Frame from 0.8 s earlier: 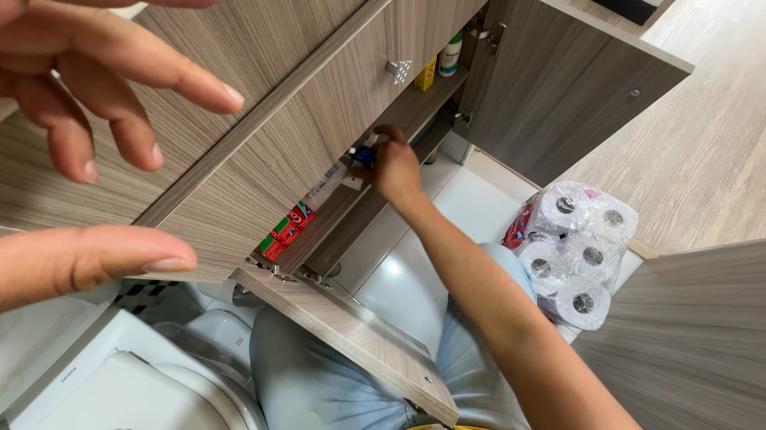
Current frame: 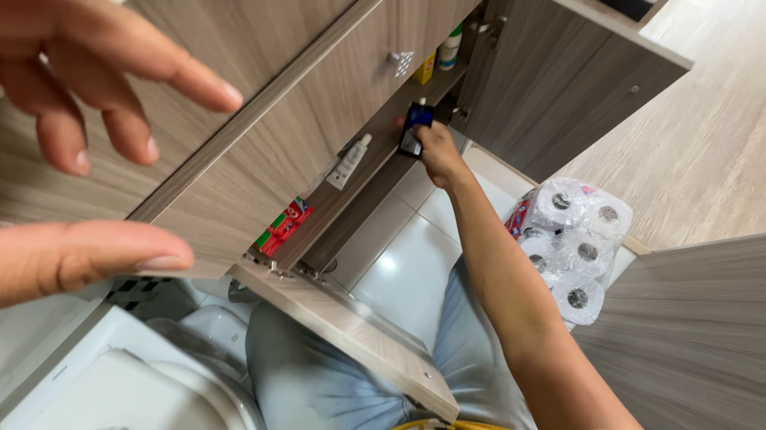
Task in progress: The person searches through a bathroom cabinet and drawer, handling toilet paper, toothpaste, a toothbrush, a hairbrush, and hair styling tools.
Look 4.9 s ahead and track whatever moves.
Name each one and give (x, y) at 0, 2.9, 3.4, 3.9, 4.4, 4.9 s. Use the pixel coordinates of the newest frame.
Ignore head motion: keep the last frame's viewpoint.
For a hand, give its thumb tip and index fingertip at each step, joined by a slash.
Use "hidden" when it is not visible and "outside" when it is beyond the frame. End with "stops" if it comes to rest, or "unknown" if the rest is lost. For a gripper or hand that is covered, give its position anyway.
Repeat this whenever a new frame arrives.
dark blue spouted pouch: (415, 128) (411, 91) stops
pack of toilet paper rolls: (570, 250) (562, 229) (567, 232) (557, 217) (562, 238) (520, 240)
right hand: (412, 125)/(401, 123) (559, 288)/(546, 280) (570, 288)/(557, 282) (563, 293)/(565, 293) (565, 251)/(605, 254) (543, 272)/(566, 228)

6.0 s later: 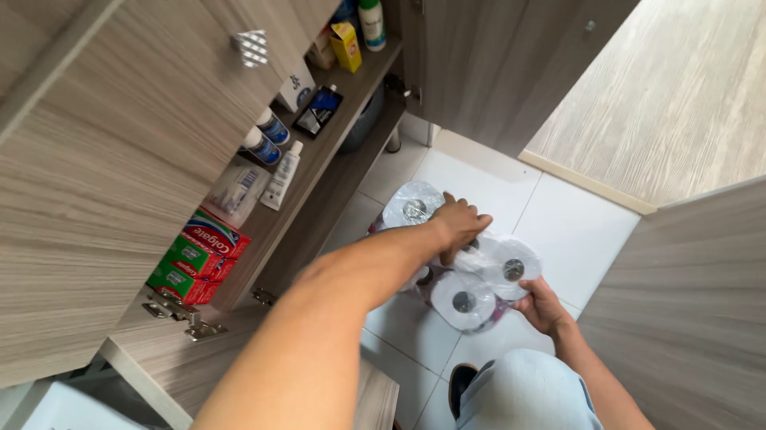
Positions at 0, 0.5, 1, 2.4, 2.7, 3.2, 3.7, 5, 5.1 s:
pack of toilet paper rolls: (455, 260) (389, 227) (344, 221) (261, 226) (268, 235) (256, 185) (190, 180) hidden hidden
wood-grain cabinet door: (227, 370) (227, 370) (227, 370) (227, 370) (227, 370) (227, 370) (262, 279) (305, 185) (298, 179)
wood-grain cabinet door: (509, 66) (509, 66) (509, 66) (509, 66) (509, 66) (509, 66) (509, 66) outside outside
left hand: (442, 264)/(476, 220) (386, 230)/(421, 170) (342, 187)/(354, 164) (256, 200)/(300, 170) (271, 193)/(296, 169) (358, 258)/(338, 243) (263, 338)/(248, 331) (316, 109)/(311, 112) (303, 88)/(300, 92)
right hand: (521, 281)/(512, 264) (481, 195)/(473, 206) (399, 166)/(404, 186) (257, 228)/(292, 164) (278, 216)/(275, 193) (264, 221)/(301, 153) (355, 88)/(361, 64) (379, 46)/(375, 48) (349, 35)/(349, 36)

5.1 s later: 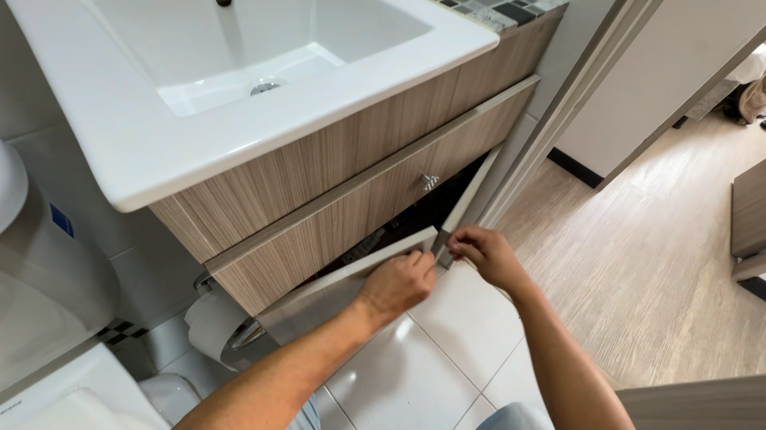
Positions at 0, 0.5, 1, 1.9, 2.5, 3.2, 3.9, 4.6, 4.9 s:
wood-grain cabinet door: (341, 293) (329, 289) (325, 287) hidden hidden hidden hidden hidden hidden
wood-grain cabinet door: (467, 209) (465, 192) (462, 175) hidden hidden hidden hidden hidden hidden
wooden vanity drawer: (383, 203) (383, 203) (383, 203) (410, 119) (420, 124) (443, 126) (384, 97) outside outside
left hand: (422, 276)/(419, 277) (413, 245)/(413, 247) (407, 247)/(411, 238) (343, 66)/(381, 24) (421, 289)/(451, 216) outside/(335, 367) (176, 369)/(177, 364) (296, 303)/(257, 310) (298, 303)/(256, 307)
right hand: (453, 246)/(451, 245) (433, 218)/(428, 219) (428, 211)/(432, 195) (407, 156)/(410, 162) (474, 269)/(544, 202) (537, 246)/(518, 213) (417, 206)/(428, 182) outside outside

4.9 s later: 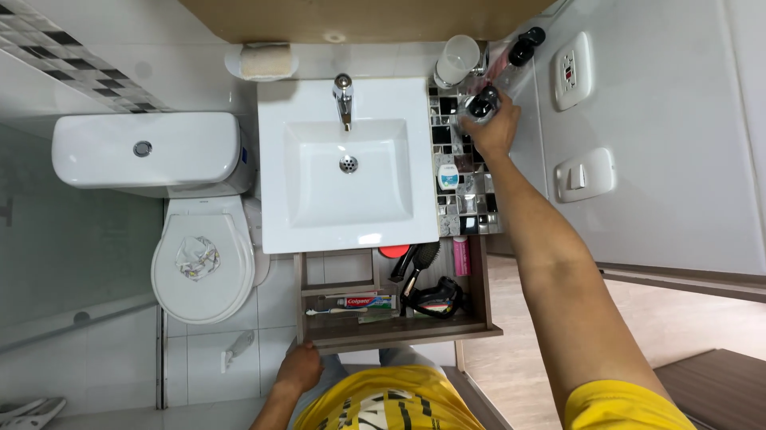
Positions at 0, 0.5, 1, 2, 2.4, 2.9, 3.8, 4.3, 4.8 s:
clear bottle with black pump: (478, 111) (468, 103) (476, 110) (494, 110) stops
black and gold hairbrush: (421, 264) (421, 264) (421, 264) (421, 264) (421, 264) (440, 267) (502, 169) (492, 142) (492, 142)
left hand: (322, 373)/(312, 363) (323, 370)/(314, 360) (323, 371)/(312, 364) (322, 364)/(315, 361) (325, 366)/(316, 361) (336, 373)/(332, 352) (336, 367)/(327, 358) (339, 365)/(330, 351) (345, 364)/(335, 350)
right hand: (462, 124)/(499, 93) (463, 126)/(493, 95) (459, 120)/(490, 101) (482, 282)/(484, 282) (442, 316)/(447, 309) (408, 295)/(422, 282) (500, 212)/(512, 196) (483, 239)/(484, 242) (457, 270)/(477, 260)

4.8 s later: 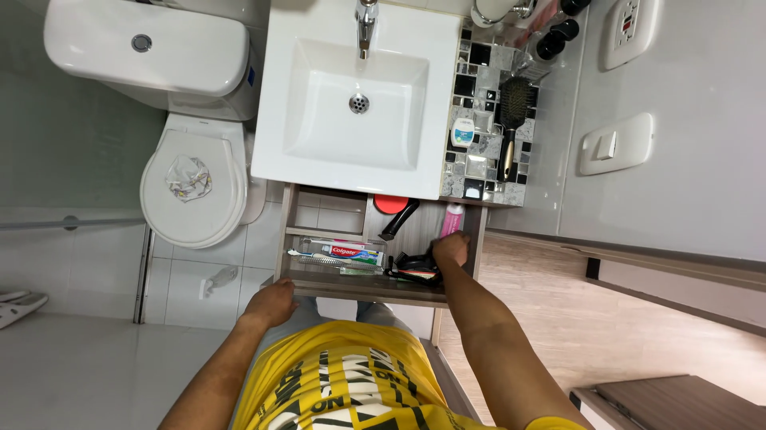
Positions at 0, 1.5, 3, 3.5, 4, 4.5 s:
pink box: (451, 223) (465, 69) stops
slim black hair trimmer: (399, 220) (399, 220) (475, 141) stops
left hand: (296, 304)/(290, 289) (297, 303)/(288, 298) (294, 303)/(286, 297) (294, 309)/(287, 301) (292, 319)/(290, 298) (386, 266)/(382, 190)
right hand: (434, 241)/(457, 237) (443, 200)/(443, 206) (460, 167)/(482, 147) (381, 229)/(394, 208) (375, 230)/(401, 208) (384, 237)/(413, 196)

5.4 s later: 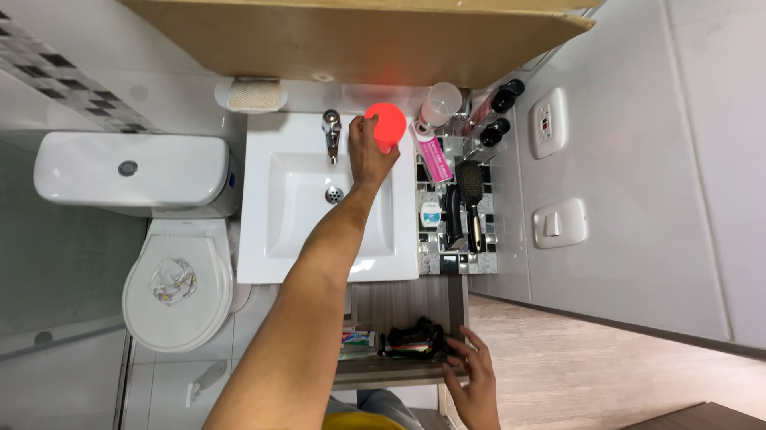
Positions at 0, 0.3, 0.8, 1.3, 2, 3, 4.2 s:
jar with red lid: (384, 127) (383, 128) (384, 146) stops
large black hair clipper: (415, 333) (415, 333) (419, 340) (411, 354) (499, 308) (511, 260) (511, 260)
thin black hair styling tool: (410, 354) (410, 354) (410, 354) (410, 354) (410, 354) (410, 354) (401, 370)
left hand: (396, 148)/(376, 118) (390, 152)/(374, 119) (364, 336)/(366, 328) (322, 415)/(327, 403) (411, 405)/(417, 384) (350, 419)/(352, 400) (377, 428)/(379, 412)
right hand: (445, 366)/(450, 340) (452, 373)/(452, 351) (419, 374)/(422, 334) (425, 356)/(417, 343) (478, 333)/(495, 315) (473, 334)/(482, 334) (429, 405)/(419, 402)

